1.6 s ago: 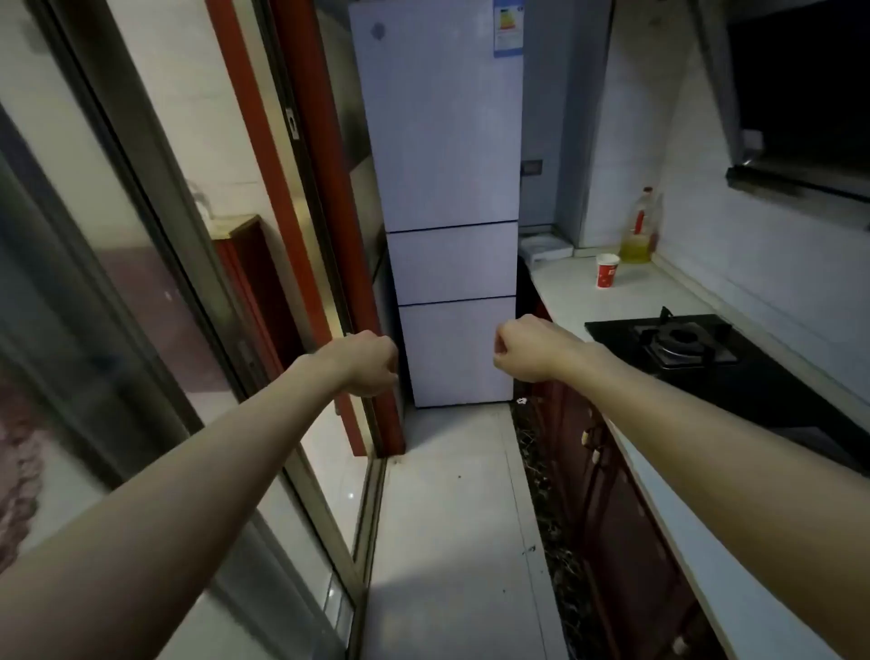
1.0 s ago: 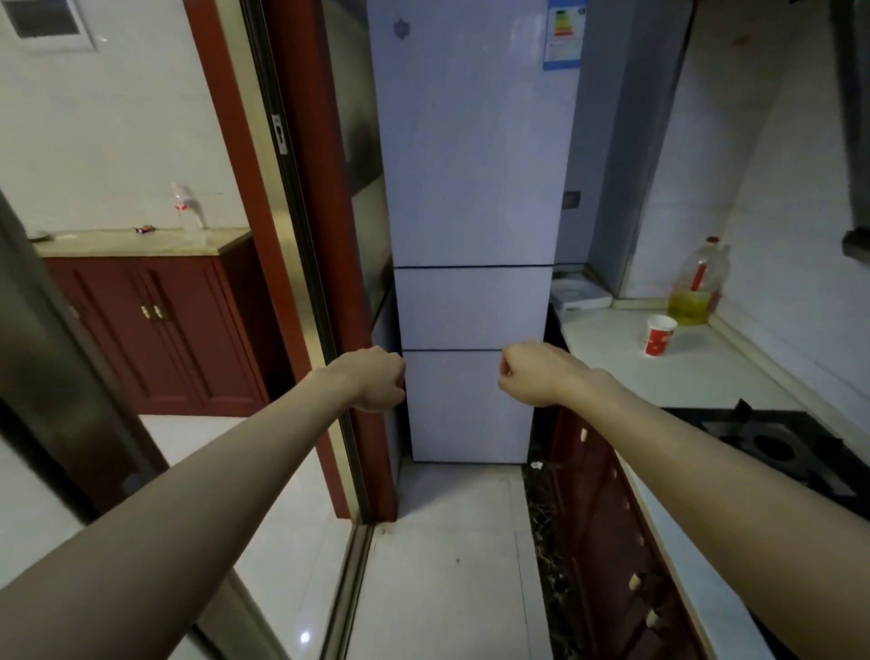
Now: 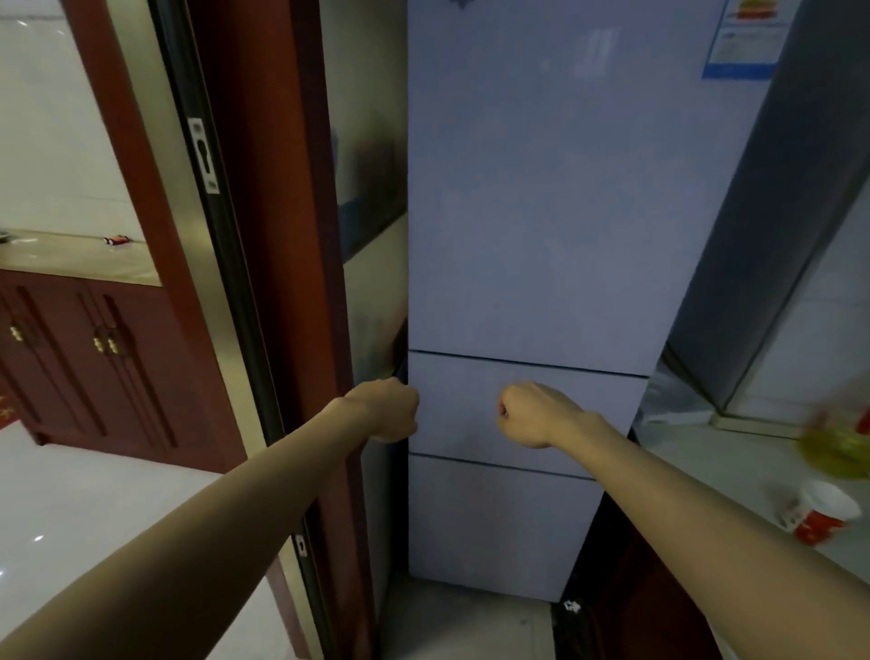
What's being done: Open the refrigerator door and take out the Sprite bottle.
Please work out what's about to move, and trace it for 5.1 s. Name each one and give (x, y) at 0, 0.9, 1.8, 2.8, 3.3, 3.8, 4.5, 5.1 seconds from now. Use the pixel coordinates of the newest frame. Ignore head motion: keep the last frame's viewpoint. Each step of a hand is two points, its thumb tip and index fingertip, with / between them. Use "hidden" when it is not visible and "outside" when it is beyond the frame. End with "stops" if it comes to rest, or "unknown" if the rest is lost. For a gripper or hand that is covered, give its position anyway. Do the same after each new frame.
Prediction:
upper refrigerator door: (564, 170) (505, 187) (499, 198) (627, 222) (698, 236) (779, 247) (855, 251) outside
green Sprite bottle: hidden hidden hidden hidden (658, 172) (658, 172) (658, 172) (793, 135)
yellow bottle cap: hidden hidden hidden hidden hidden (719, 157) (719, 157) (844, 149)
left hand: (412, 418)/(397, 423) (394, 345)/(386, 345) (402, 340)/(406, 337) (472, 465)/(486, 469) (535, 495)/(553, 500) (576, 447)/(578, 462) (747, 130)/(772, 101) (790, 184)/(857, 201)
right hand: (508, 415)/(517, 422) (411, 299)/(407, 301) (401, 317)/(398, 312) (503, 449)/(501, 447) (578, 494)/(580, 488) (594, 455)/(594, 435) (674, 429)/(681, 443) (735, 273)/(726, 274)

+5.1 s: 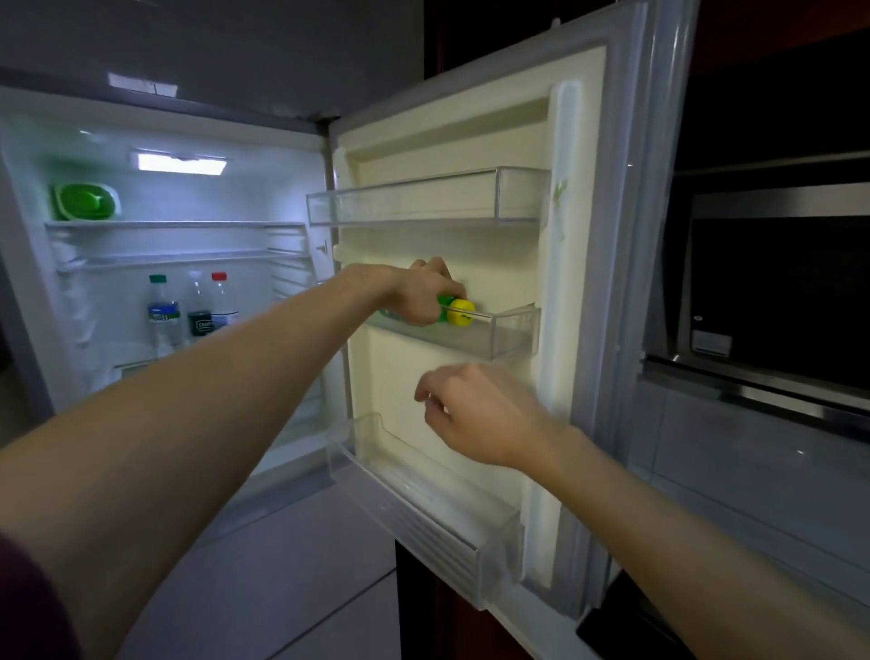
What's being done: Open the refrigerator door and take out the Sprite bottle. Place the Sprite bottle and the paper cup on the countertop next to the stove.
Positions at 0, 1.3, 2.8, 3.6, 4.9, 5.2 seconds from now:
upper refrigerator door: (489, 333) (457, 332) (230, 342) (221, 326) (339, 374) (339, 374)
green Sprite bottle: (428, 305) (142, 223) outside (150, 549) (452, 461) (480, 458)
yellow bottle cap: (461, 312) outside outside (123, 489) (456, 434) (482, 432)
left hand: (425, 305)/(462, 307) (220, 145)/(208, 145) outside (155, 507)/(142, 504) (466, 448)/(458, 453) (493, 447)/(485, 445)
right hand: (426, 391)/(419, 388) (417, 340)/(428, 343) (45, 552)/(60, 551) (192, 435)/(159, 426) (523, 463)/(527, 449) (514, 486)/(533, 459)

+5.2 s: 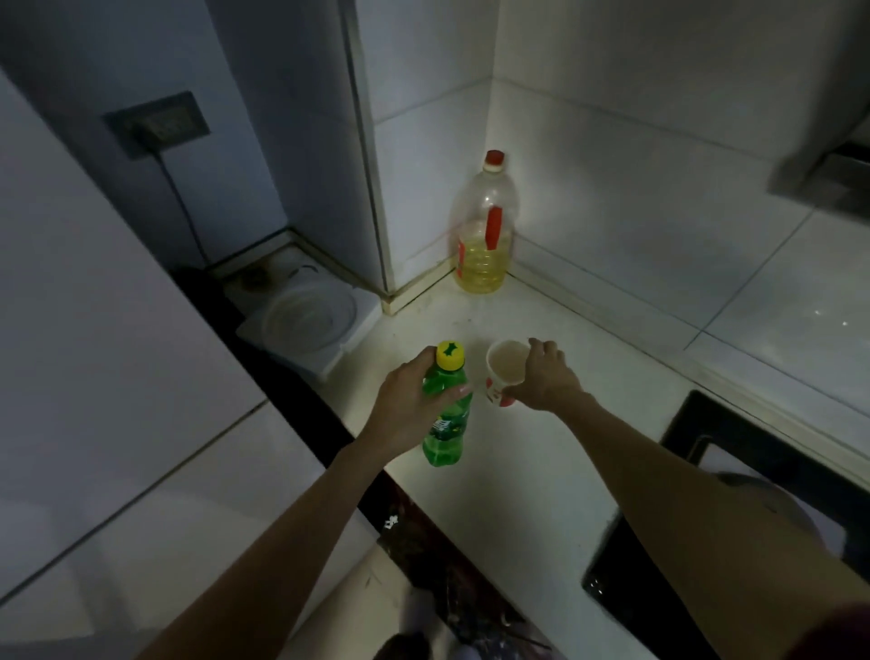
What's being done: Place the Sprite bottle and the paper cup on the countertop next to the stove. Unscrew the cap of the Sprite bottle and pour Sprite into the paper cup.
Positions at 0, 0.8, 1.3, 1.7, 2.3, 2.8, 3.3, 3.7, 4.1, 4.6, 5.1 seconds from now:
green Sprite bottle: (446, 411) (554, 364) outside outside hidden hidden hidden hidden hidden hidden hidden
yellow bottle cap: (450, 355) (582, 333) outside hidden hidden hidden hidden hidden hidden hidden hidden
red and white paper cup: (506, 372) (597, 386) outside outside hidden hidden hidden outside outside stops
left hand: (472, 385)/(456, 367) (584, 360)/(582, 338) outside unknown
right hand: (502, 395)/(533, 342) (584, 392)/(634, 353) outside unknown

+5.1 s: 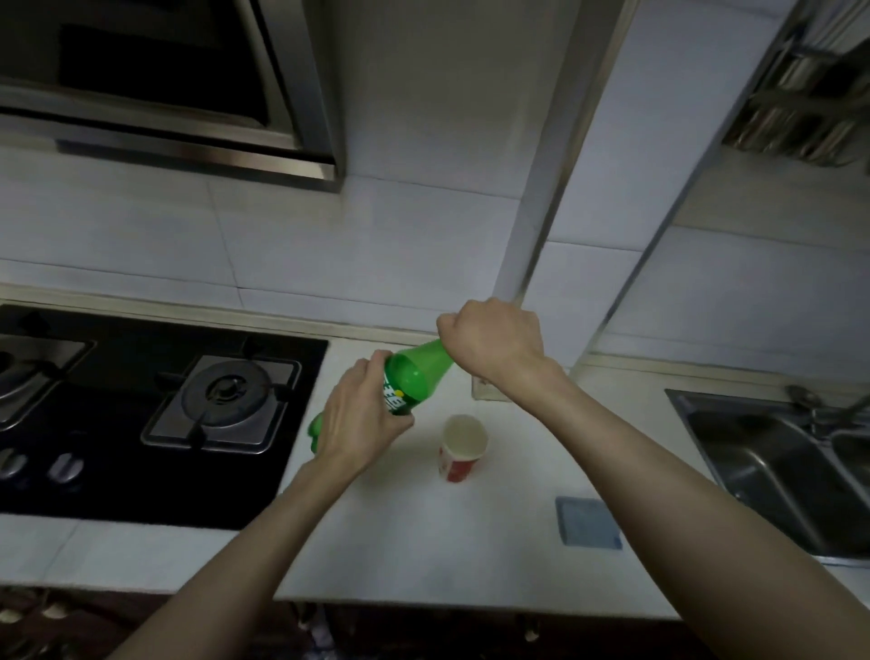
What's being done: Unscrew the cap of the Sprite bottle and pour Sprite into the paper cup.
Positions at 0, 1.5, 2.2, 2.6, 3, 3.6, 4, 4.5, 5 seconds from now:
green Sprite bottle: (387, 391) (431, 365) (444, 359) (437, 361) (432, 380) (426, 420) (405, 461) (402, 469) (396, 465)
yellow bottle cap: hidden hidden hidden (504, 294) (502, 307) (505, 347) (501, 387) (501, 411) (502, 409)
left hand: (406, 415)/(393, 364) (447, 392)/(440, 345) (467, 391)/(470, 334) (462, 394)/(454, 333) (462, 408)/(455, 353) (450, 448)/(441, 398) (429, 483)/(404, 428) (421, 490)/(404, 442) (411, 488)/(401, 444)
right hand: (456, 307)/(464, 328) (490, 285)/(509, 308) (496, 267)/(526, 307) (502, 276)/(496, 281) (498, 311)/(486, 295) (506, 357)/(497, 343) (501, 395)/(495, 384) (500, 415)/(497, 406) (500, 414)/(498, 404)

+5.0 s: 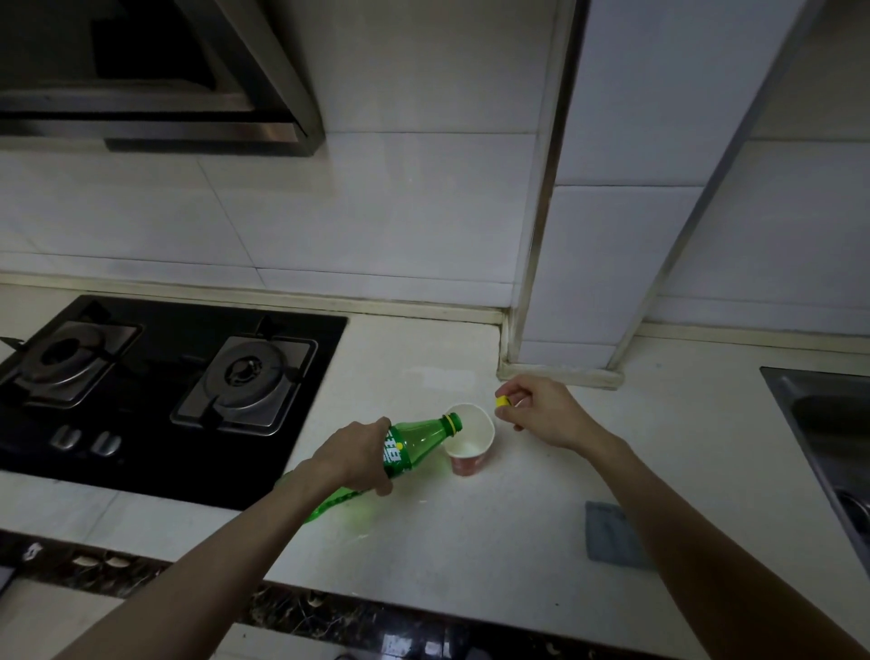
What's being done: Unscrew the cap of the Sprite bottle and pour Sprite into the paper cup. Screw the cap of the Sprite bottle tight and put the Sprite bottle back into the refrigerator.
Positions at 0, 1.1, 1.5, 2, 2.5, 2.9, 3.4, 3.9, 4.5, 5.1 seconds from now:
green Sprite bottle: (374, 463) (367, 449) (394, 425) (393, 406) (416, 397) (416, 384) (417, 387) (427, 376) (413, 364) (360, 364)
yellow bottle cap: (502, 401) (499, 398) (480, 373) (468, 341) (487, 327) (476, 288) (483, 280) (494, 258) (480, 278) (416, 251)
left hand: (387, 491)/(384, 438) (376, 479)/(377, 428) (410, 457)/(402, 406) (412, 440)/(415, 388) (432, 436)/(449, 389) (427, 424)/(444, 385) (427, 423)/(456, 394) (440, 412)/(465, 382) (442, 395)/(449, 335) (397, 394)/(394, 332)
right hand: (498, 407)/(498, 395) (494, 406)/(495, 394) (483, 384)/(474, 364) (476, 355)/(457, 330) (464, 287)/(524, 329) (470, 291)/(456, 278) (488, 298)/(458, 270) (481, 257)/(503, 266) (450, 231)/(516, 284) (362, 237)/(429, 258)

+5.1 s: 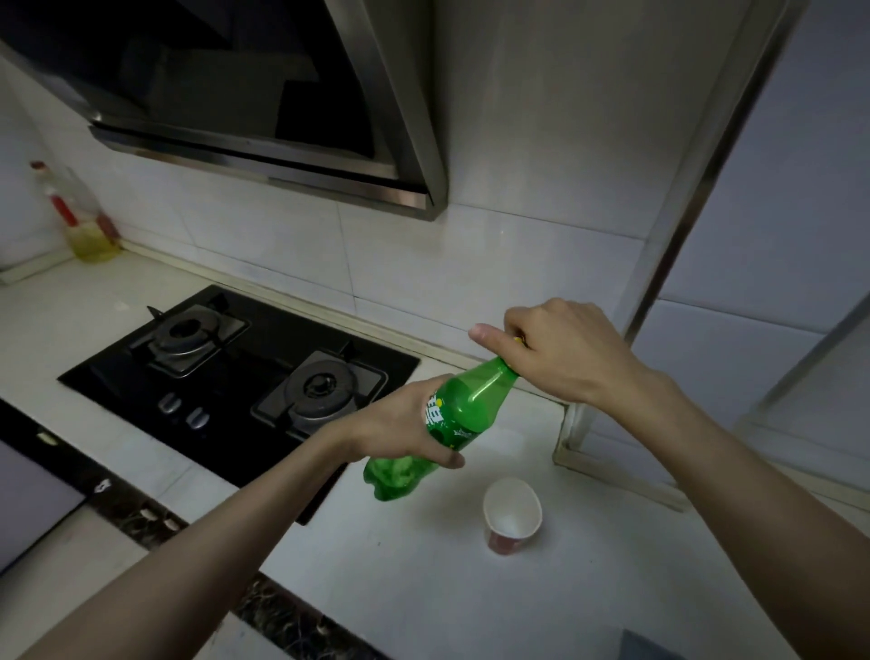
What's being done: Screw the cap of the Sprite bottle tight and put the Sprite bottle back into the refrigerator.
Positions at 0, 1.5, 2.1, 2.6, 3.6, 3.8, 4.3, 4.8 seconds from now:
green Sprite bottle: (442, 426) (136, 450) outside outside outside outside outside outside
yellow bottle cap: (518, 342) (173, 337) outside outside outside outside outside outside
left hand: (466, 462)/(476, 403) (178, 491)/(198, 428) (28, 537)/(50, 459) (8, 497)/outside outside outside outside outside
right hand: (476, 322)/(526, 347) (141, 315)/(205, 341) outside/(44, 378) outside outside outside outside outside

